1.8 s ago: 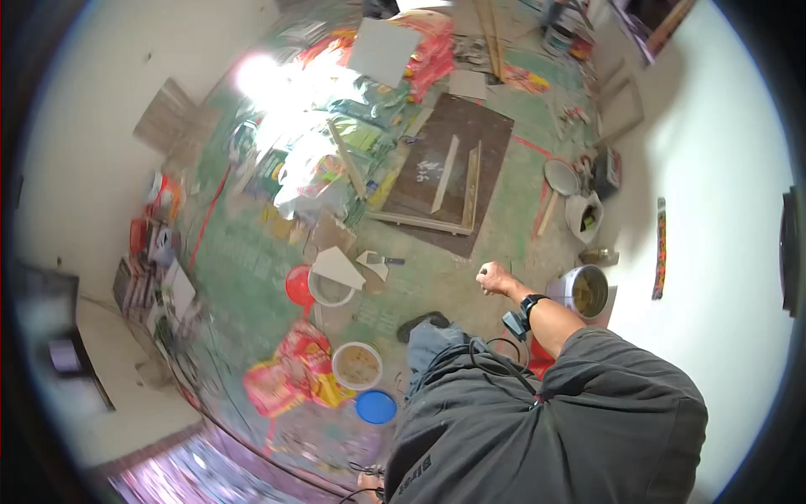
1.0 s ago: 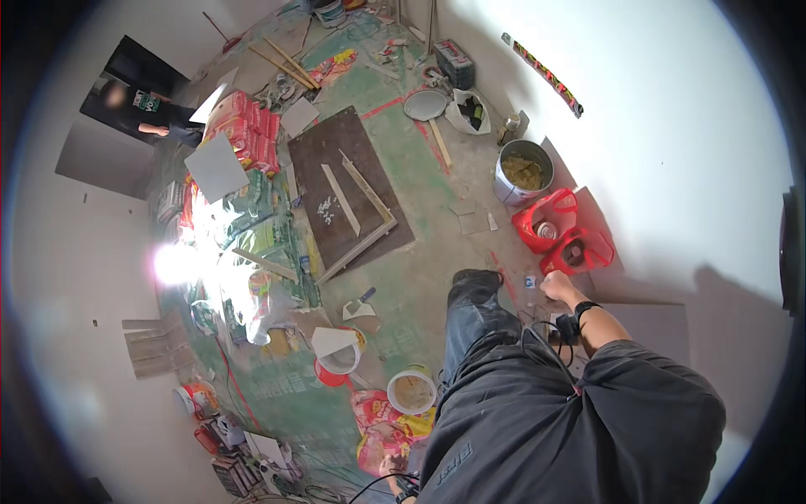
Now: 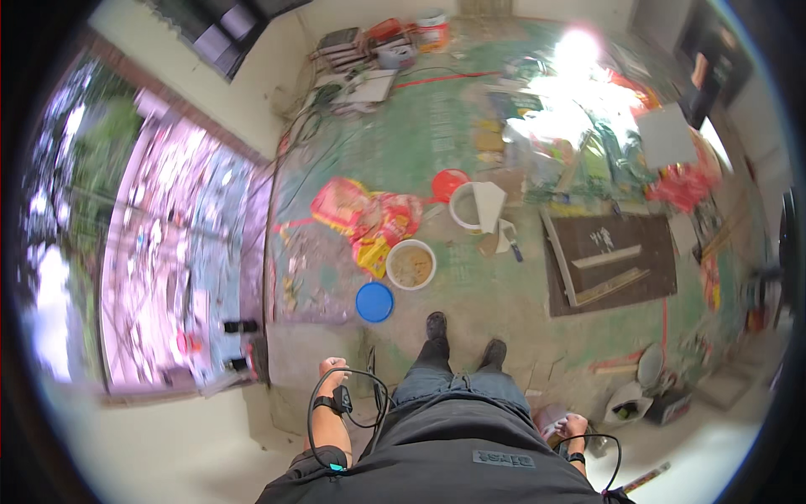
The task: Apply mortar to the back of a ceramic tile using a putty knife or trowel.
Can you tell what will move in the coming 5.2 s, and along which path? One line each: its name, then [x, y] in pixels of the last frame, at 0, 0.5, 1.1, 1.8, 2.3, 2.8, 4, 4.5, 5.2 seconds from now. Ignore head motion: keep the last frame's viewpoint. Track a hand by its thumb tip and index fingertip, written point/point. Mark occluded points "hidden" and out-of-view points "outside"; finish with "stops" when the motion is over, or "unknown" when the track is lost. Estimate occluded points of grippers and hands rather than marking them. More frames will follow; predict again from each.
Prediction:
white angular cut ceramic tile: [489, 203] [489, 203] [489, 203] [489, 203] [489, 203] [489, 203] [488, 196] [489, 184] [486, 179]
putty knife with blue handle: [514, 243] [514, 243] [514, 243] [514, 243] [514, 243] [514, 243] [514, 244] [516, 215] [510, 198]
left hand: [345, 357]/[346, 359] [347, 384]/[351, 385] [344, 363]/[348, 365] [329, 349]/[332, 353] [331, 353]/[335, 359] [325, 272]/[329, 274] [485, 223]/[487, 226] [494, 210]/[496, 213] [492, 215]/[492, 219]
right hand: [566, 415]/[567, 417] [570, 311]/[570, 312] [548, 273]/[548, 278] [545, 267]/[544, 272] [499, 243]/[500, 249] [548, 288]/[550, 296] [519, 253]/[527, 252] [522, 225]/[525, 224] [515, 206]/[518, 206]

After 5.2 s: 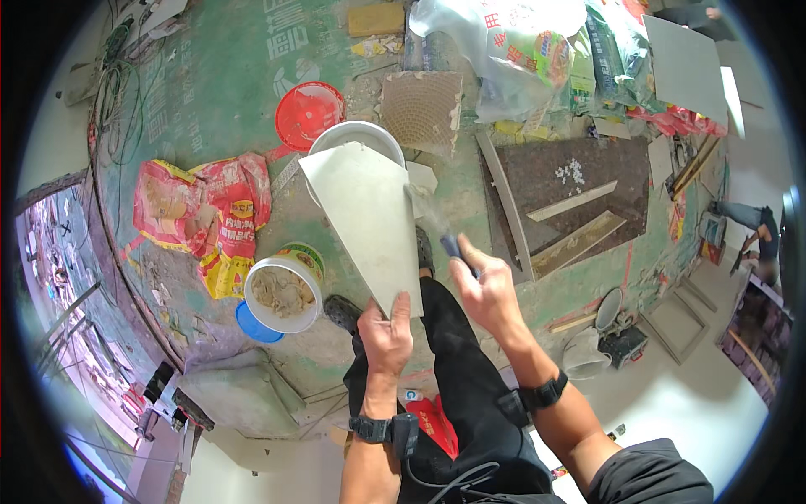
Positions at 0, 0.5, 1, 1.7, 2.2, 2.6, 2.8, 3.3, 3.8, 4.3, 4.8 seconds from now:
white angular cut ceramic tile: [369, 218] [370, 227] [398, 241] [442, 206] [449, 201] [434, 240] [415, 261] [395, 272] [382, 279] [379, 282] [357, 281]
putty knife with blue handle: [441, 231] [449, 281] [485, 235] [525, 294] [511, 259] [486, 197] [467, 171] [489, 196] [466, 181] [462, 195] [435, 214]
left hand: [401, 291]/[401, 285] [399, 295]/[402, 295] [410, 303]/[417, 297] [436, 277]/[445, 274] [453, 292]/[453, 299] [438, 313]/[441, 315] [426, 329]/[427, 324] [415, 332]/[417, 326] [410, 337]/[414, 332] [408, 340]/[409, 333] [392, 335]/[393, 325]
right hand: [454, 262]/[459, 242] [469, 322]/[472, 292] [497, 281]/[507, 259] [532, 334]/[533, 303] [521, 320]/[521, 288] [491, 226]/[492, 219] [476, 190]/[481, 197] [502, 213]/[503, 222] [481, 197]/[485, 197] [471, 210]/[479, 209] [475, 239]/[475, 217]

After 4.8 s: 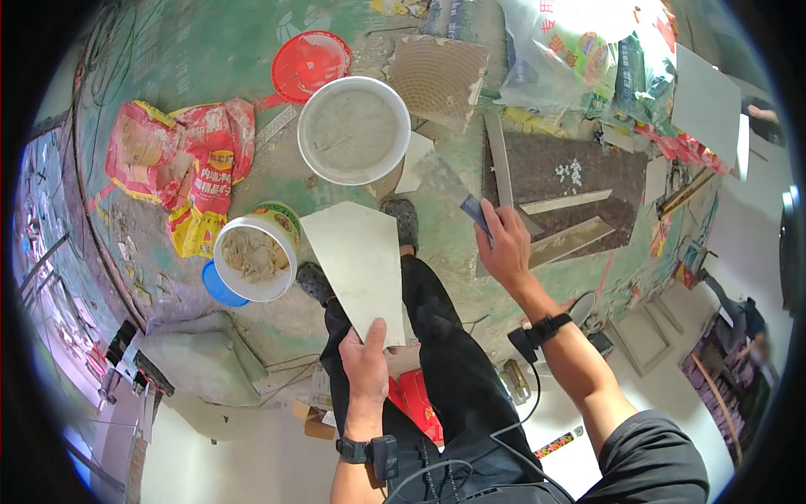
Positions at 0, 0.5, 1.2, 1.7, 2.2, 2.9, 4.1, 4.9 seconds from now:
white angular cut ceramic tile: [359, 263] [345, 273] [345, 279] [359, 282] [359, 304] [319, 309] [300, 251] [316, 202]
putty knife with blue handle: [456, 194] [439, 190] [421, 194] [394, 231] [473, 203] [362, 131] [374, 147] [390, 207]
left hand: [379, 320]/[379, 309] [367, 327]/[372, 316] [366, 332]/[370, 321] [373, 350]/[374, 343] [371, 359]/[375, 356] [340, 356]/[343, 352] [325, 305]/[322, 287] [346, 276]/[339, 239]
right hand: [480, 225]/[485, 202] [454, 216]/[458, 207] [440, 215]/[442, 207] [422, 253]/[414, 231] [481, 209]/[487, 215] [375, 142]/[389, 136] [399, 155]/[415, 161] [455, 244]/[420, 224]

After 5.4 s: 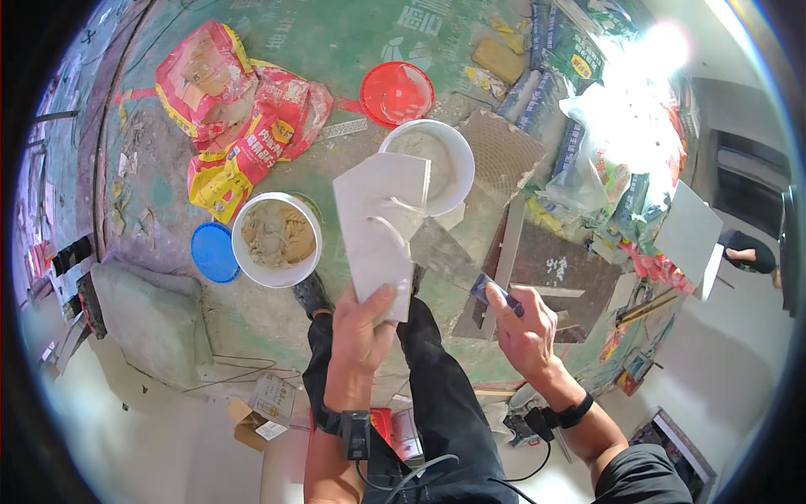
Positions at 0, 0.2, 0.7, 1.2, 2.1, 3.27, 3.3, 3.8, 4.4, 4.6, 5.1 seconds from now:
white angular cut ceramic tile: [379, 227] [333, 237] [304, 256] [327, 238] [361, 254] [353, 233] [353, 232] [368, 250] [280, 310] [244, 337] [231, 356]
putty knife with blue handle: [461, 268] [453, 239] [401, 164] [436, 182] [436, 281] [465, 286] [464, 288] [461, 217] [492, 276] [450, 266] [290, 225]
left hand: [388, 286]/[383, 263] [350, 297]/[341, 276] [333, 312]/[312, 297] [351, 296]/[334, 275] [371, 300]/[371, 285] [371, 292]/[364, 268] [372, 291]/[363, 264] [396, 320]/[376, 289] [308, 370]/[295, 344] [273, 386]/[262, 368] [251, 394]/[249, 379]
right hand: [504, 310]/[490, 287] [493, 280]/[487, 251] [404, 176]/[415, 177] [457, 203]/[468, 216] [482, 329]/[466, 299] [495, 333]/[493, 300] [495, 336]/[494, 302] [477, 265]/[479, 237] [493, 277]/[490, 292] [458, 283]/[456, 292] [300, 230]/[308, 226]

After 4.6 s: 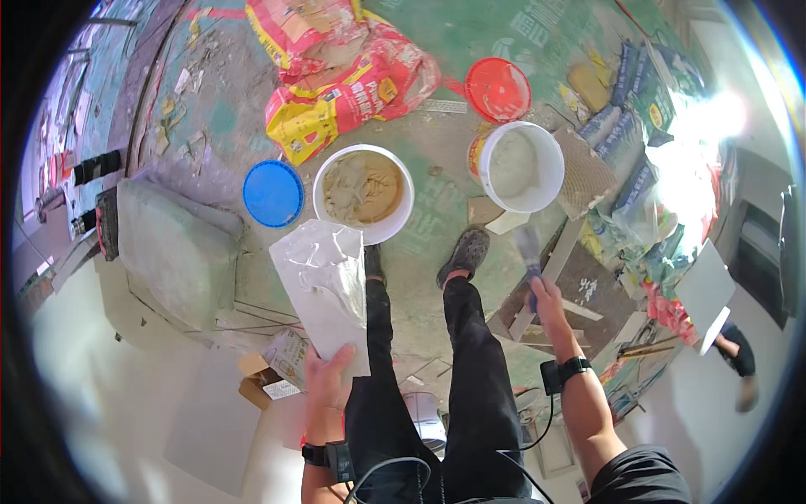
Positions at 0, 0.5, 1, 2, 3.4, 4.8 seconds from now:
white angular cut ceramic tile: [326, 286] [291, 305] [274, 312] [279, 302] hidden hidden
putty knife with blue handle: [530, 261] [382, 182] [375, 191] [366, 197] hidden hidden
left hand: [353, 345]/[335, 324] [314, 351]/[305, 334] [295, 353]/[290, 341] [304, 346]/[295, 334] outside unknown
right hand: [535, 278]/[529, 286] [394, 190]/[401, 189] [376, 198]/[390, 196] [381, 200]/[391, 195] unknown

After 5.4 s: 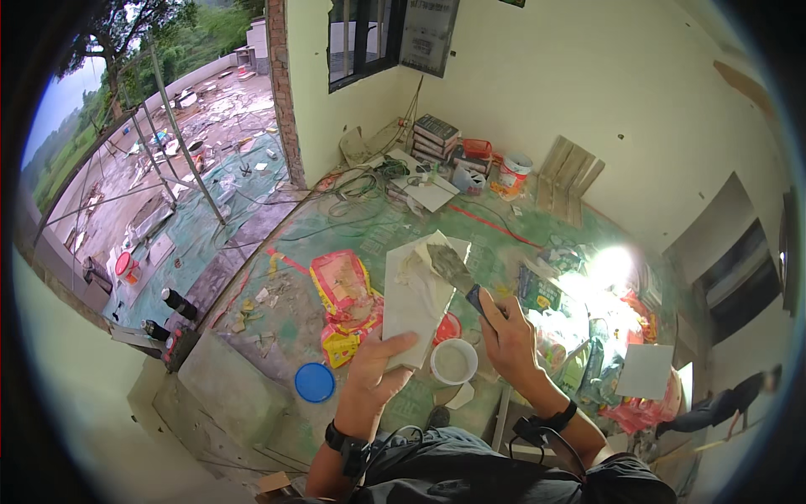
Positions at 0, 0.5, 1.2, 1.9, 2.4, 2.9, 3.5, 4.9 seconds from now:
white angular cut ceramic tile: [419, 290] [427, 293] [399, 274] [375, 274] [348, 260] [359, 271] [368, 272] [375, 275]
putty knife with blue handle: [462, 278] [473, 296] [472, 312] [437, 304] [443, 297] [453, 276] [452, 262] [443, 271]
left hand: [414, 337]/[415, 311] [415, 328]/[421, 312] [390, 308]/[397, 296] [364, 322]/[371, 303] [366, 308]/[366, 287] [361, 321]/[365, 296] [385, 325]/[381, 299] [403, 347]/[391, 315]
right hand: [483, 321]/[484, 292] [498, 346]/[490, 310] [500, 358]/[494, 322] [476, 318]/[471, 338] [481, 316]/[471, 329] [475, 308]/[472, 303] [470, 293]/[474, 278] [467, 291]/[470, 271]

